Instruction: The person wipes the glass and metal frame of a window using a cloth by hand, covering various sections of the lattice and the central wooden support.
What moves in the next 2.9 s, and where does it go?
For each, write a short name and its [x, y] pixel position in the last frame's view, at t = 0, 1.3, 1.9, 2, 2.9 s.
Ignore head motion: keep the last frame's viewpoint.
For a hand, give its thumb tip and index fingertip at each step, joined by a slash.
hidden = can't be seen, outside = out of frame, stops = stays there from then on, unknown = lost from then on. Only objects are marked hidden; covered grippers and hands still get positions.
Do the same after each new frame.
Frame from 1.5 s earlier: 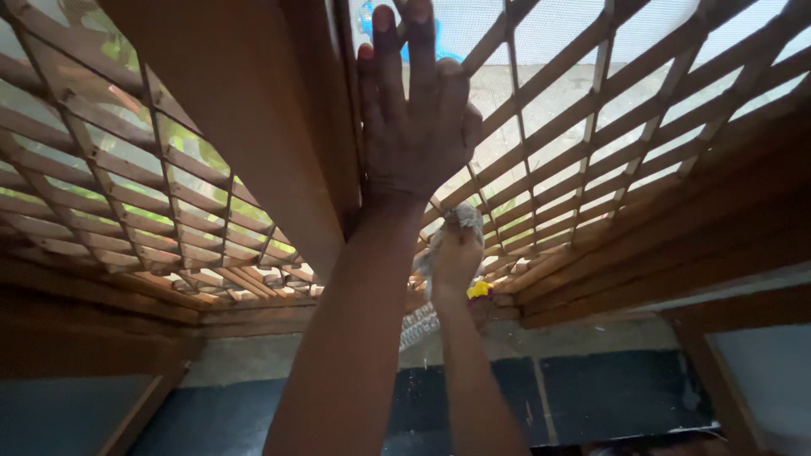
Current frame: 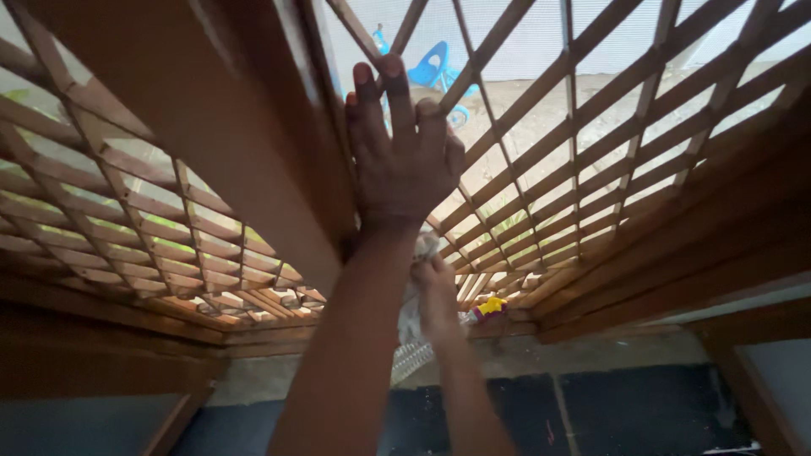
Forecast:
grey-white cleaning cloth: [419, 272] [511, 240] [613, 211] [579, 234] [664, 185]
left hand: [432, 122]/[417, 105] [421, 123]/[406, 105] [425, 129]/[406, 118] [426, 132]/[405, 122] [429, 135]/[409, 126]
right hand: [416, 268]/[406, 258] [489, 250]/[517, 230] [540, 196]/[588, 178] [528, 208]/[562, 189] [596, 167]/[602, 163]

